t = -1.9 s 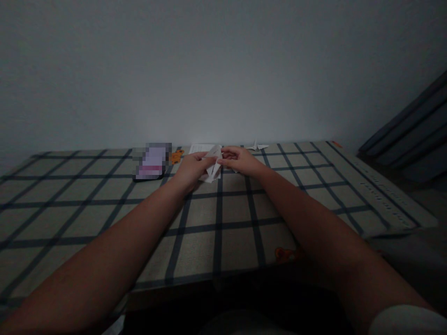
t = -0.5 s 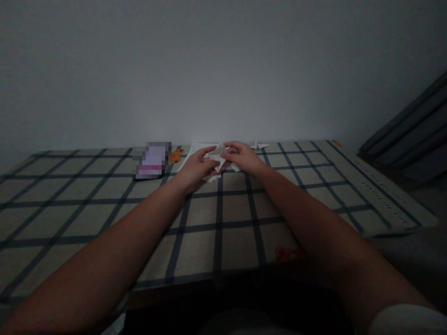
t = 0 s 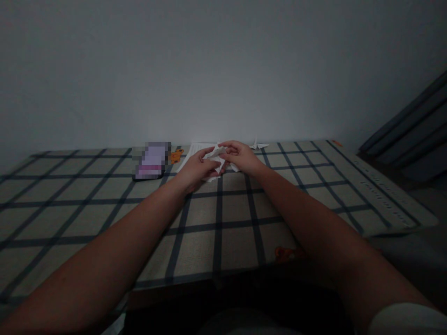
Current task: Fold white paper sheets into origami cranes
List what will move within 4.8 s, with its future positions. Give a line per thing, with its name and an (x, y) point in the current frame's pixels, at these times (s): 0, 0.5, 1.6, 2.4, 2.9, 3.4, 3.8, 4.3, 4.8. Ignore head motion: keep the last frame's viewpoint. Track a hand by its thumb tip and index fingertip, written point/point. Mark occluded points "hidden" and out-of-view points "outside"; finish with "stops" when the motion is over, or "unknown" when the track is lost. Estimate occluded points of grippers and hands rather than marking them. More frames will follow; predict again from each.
left hand: (222, 165)/(217, 149) (225, 166)/(218, 148) (225, 167)/(218, 146) (218, 155)/(214, 162) (219, 154)/(214, 162) (217, 153)/(212, 158) (217, 153)/(214, 153) (216, 150)/(212, 155) (218, 153)/(215, 156)
right hand: (220, 157)/(218, 147) (220, 157)/(218, 148) (220, 159)/(217, 146) (217, 160)/(218, 160) (217, 161)/(220, 162) (216, 163)/(220, 164) (216, 163)/(219, 165) (215, 163)/(218, 166) (218, 157)/(220, 160)

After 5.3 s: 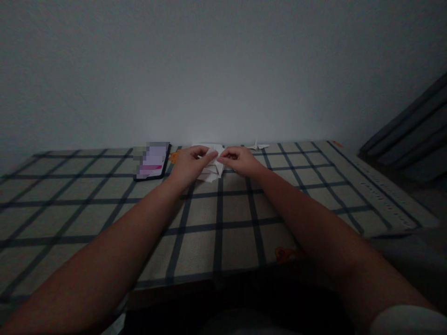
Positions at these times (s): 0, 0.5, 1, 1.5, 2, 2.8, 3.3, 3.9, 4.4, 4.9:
left hand: (218, 154)/(214, 158) (218, 154)/(215, 158) (218, 153)/(216, 157) (213, 149)/(211, 151) (216, 151)/(215, 152) (208, 147)/(216, 150) (212, 150)/(217, 149) (213, 152)/(217, 151) stops
right hand: (218, 161)/(220, 162) (218, 158)/(219, 157) (218, 157)/(220, 157) (220, 159)/(222, 159) (216, 158)/(215, 158) (219, 155)/(218, 154) (219, 154)/(220, 154) (219, 153)/(223, 157) (221, 148)/(228, 154) (220, 152)/(222, 154)

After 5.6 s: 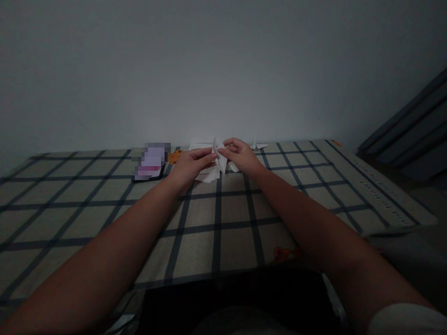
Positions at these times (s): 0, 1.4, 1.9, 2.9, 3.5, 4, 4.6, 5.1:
partly folded white origami paper: (218, 155) (218, 157) (218, 158) (219, 163) stops
left hand: (218, 155)/(219, 151) (216, 153)/(216, 154) (216, 154)/(216, 155) (218, 159)/(214, 162) (219, 160)/(218, 164) stops
right hand: (218, 150)/(221, 150) (218, 149)/(222, 150) (217, 149)/(222, 152) (219, 150)/(221, 154) (217, 152)/(224, 160) (220, 150)/(220, 155) stops

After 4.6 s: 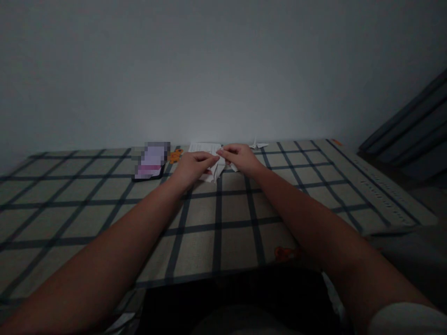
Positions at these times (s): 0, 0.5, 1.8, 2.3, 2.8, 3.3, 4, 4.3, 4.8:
left hand: (220, 158)/(218, 164) (221, 158)/(218, 163) (218, 153)/(218, 153) (216, 151)/(214, 154) (217, 154)/(214, 155) (220, 156)/(214, 164) (219, 160)/(215, 165) stops

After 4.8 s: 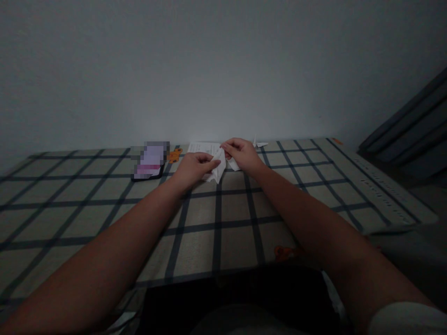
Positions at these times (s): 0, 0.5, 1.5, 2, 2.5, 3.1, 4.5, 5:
left hand: (221, 162)/(217, 166) (216, 149)/(216, 155) (220, 158)/(219, 162) (220, 158)/(219, 163) (220, 159)/(218, 165) (221, 160)/(220, 164) (215, 149)/(215, 152) (214, 152)/(210, 139)
right hand: (219, 144)/(222, 150) (216, 151)/(220, 153) (216, 152)/(222, 157) (217, 152)/(224, 158) (215, 154)/(221, 158) (220, 149)/(220, 156) (216, 150)/(223, 153) (215, 152)/(223, 153)

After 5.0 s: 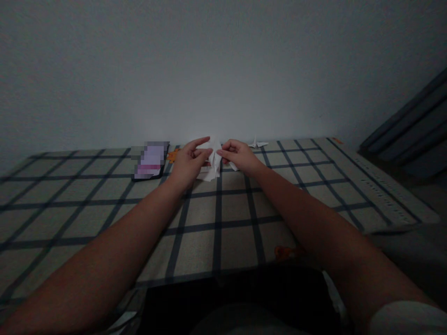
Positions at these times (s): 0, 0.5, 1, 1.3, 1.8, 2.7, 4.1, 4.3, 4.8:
partly folded white origami paper: (215, 155) (215, 155) (216, 154) (218, 155) (218, 155) (220, 152) (222, 150) stops
left hand: (214, 151)/(210, 139) (214, 151)/(208, 138) (215, 153)/(207, 135) (216, 153)/(207, 136) (216, 155)/(207, 136) (219, 153)/(217, 159) (223, 158)/(219, 165) stops
right hand: (215, 152)/(223, 152) (215, 152)/(222, 152) (215, 151)/(221, 156) (217, 149)/(224, 155) (215, 153)/(219, 157) (218, 148)/(226, 155) (220, 143)/(230, 152) (220, 142)/(230, 152) (222, 141)/(233, 150)

